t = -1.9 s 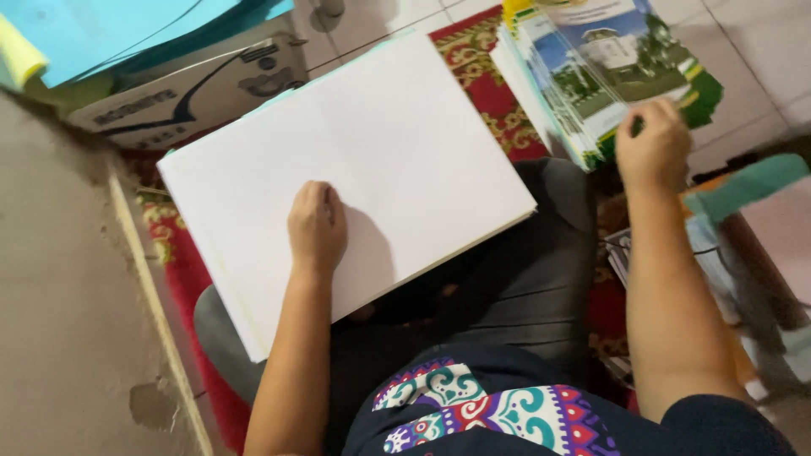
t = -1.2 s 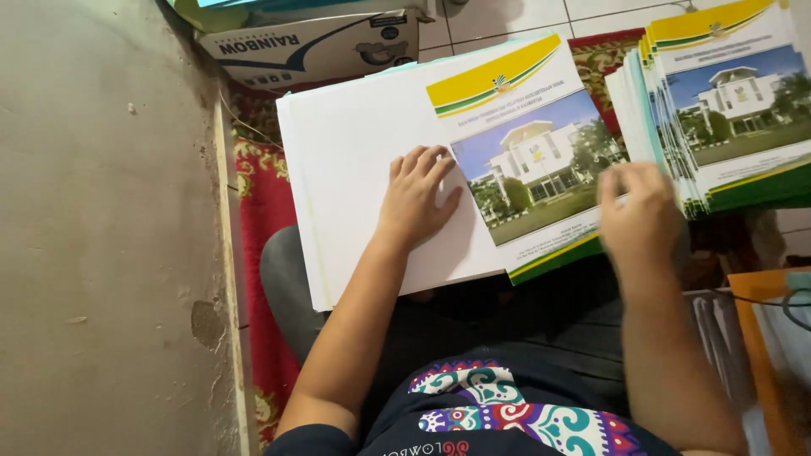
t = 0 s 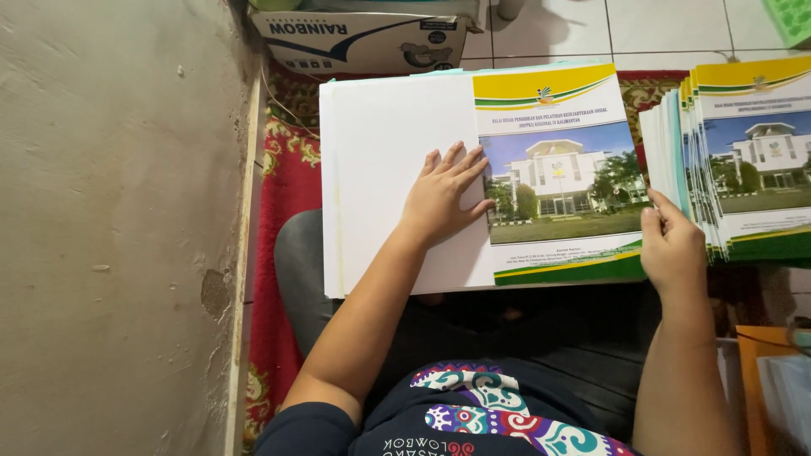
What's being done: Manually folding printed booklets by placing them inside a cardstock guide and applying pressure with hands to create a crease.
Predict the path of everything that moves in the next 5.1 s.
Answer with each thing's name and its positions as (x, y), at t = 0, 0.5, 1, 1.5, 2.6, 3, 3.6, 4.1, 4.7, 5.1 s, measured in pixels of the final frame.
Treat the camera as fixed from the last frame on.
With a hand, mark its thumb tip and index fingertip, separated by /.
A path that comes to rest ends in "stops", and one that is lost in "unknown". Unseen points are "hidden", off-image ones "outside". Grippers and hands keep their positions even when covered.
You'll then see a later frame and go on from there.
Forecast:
yellow-green booklet with building photo: (558, 175) (572, 165) (545, 164) (488, 181) (492, 181) (486, 177) stops
left hand: (492, 203)/(485, 158) (492, 200)/(487, 157) (452, 178)/(469, 134) (497, 196)/(513, 142) (471, 166)/(472, 121) (465, 161)/(469, 116) (463, 157)/(466, 117) (462, 159)/(460, 113) (468, 160)/(465, 116) (460, 157)/(460, 113)
right hand: (651, 215)/(652, 192) (702, 197)/(657, 172) (539, 219)/(522, 179) (504, 229)/(487, 195) (497, 223)/(485, 182) (477, 118)/(466, 78) (495, 238)/(483, 199) (462, 113)/(457, 75) (483, 230)/(483, 188) (469, 102)/(475, 64)

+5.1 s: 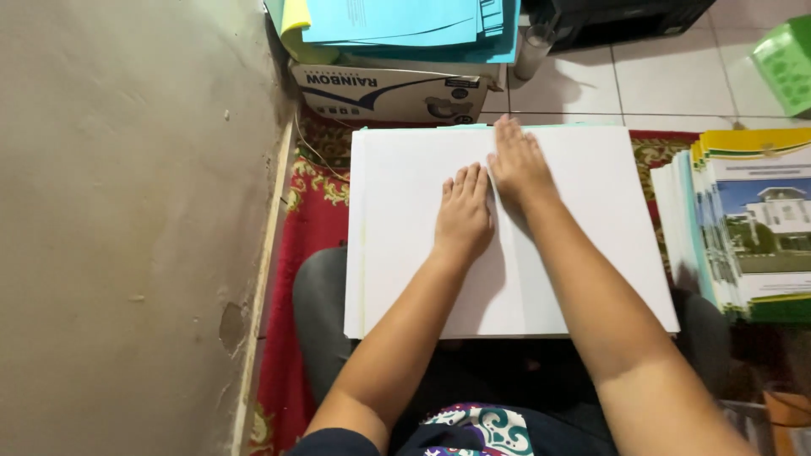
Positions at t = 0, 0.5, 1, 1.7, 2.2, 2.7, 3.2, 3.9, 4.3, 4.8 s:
yellow-green booklet with building photo: (504, 228) (507, 230) (503, 225) (485, 230) (484, 222) (482, 229) (477, 224) (467, 229) stops
yellow-green booklet with building photo: (768, 223) (768, 223) (768, 223) (768, 223) (768, 223) (768, 223) (768, 223) (802, 254) (795, 251) outside
left hand: (482, 209)/(484, 168) (488, 215)/(487, 177) (541, 295)/(543, 257) (539, 231)/(533, 196) (535, 210)/(528, 174) (539, 219)/(531, 183) (535, 238)/(529, 202) (537, 240)/(529, 203) (537, 235)/(529, 199) (520, 238)/(517, 199)
right hand: (492, 158)/(499, 123) (558, 213)/(592, 183) (560, 217)/(590, 188) (556, 217)/(591, 187) (555, 216)/(591, 187) (555, 219)/(593, 191) (562, 294)/(602, 258) (757, 309)/(788, 296) (737, 308)/(784, 294) outside

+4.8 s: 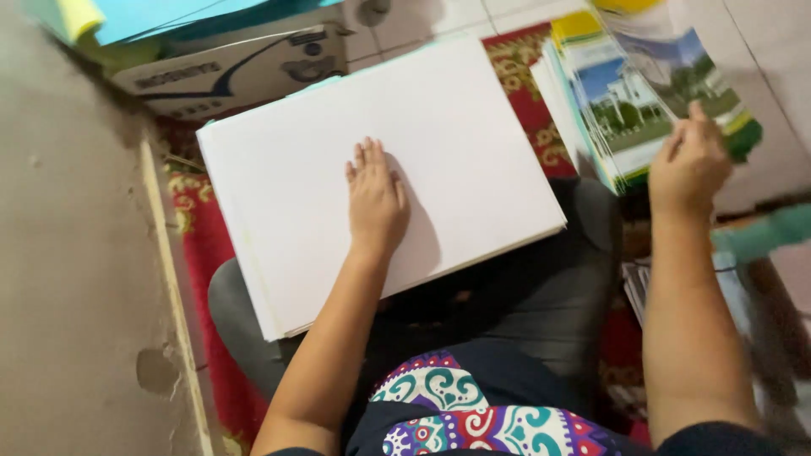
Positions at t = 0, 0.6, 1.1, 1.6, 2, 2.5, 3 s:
yellow-green booklet with building photo: (678, 70) (467, 156) (471, 145) (467, 143) (458, 145) (455, 146) (461, 134)
left hand: (391, 181)/(373, 143) (401, 181)/(383, 146) (405, 187)/(386, 152) (404, 198)/(382, 153) (398, 201)/(378, 151) (396, 201)/(379, 158) (391, 193)/(383, 155)
right hand: (681, 129)/(684, 115) (482, 208)/(491, 188) (543, 143)/(539, 116) (534, 135)/(530, 106) (524, 143)/(525, 107) (506, 148)/(516, 102) (481, 175)/(470, 144)

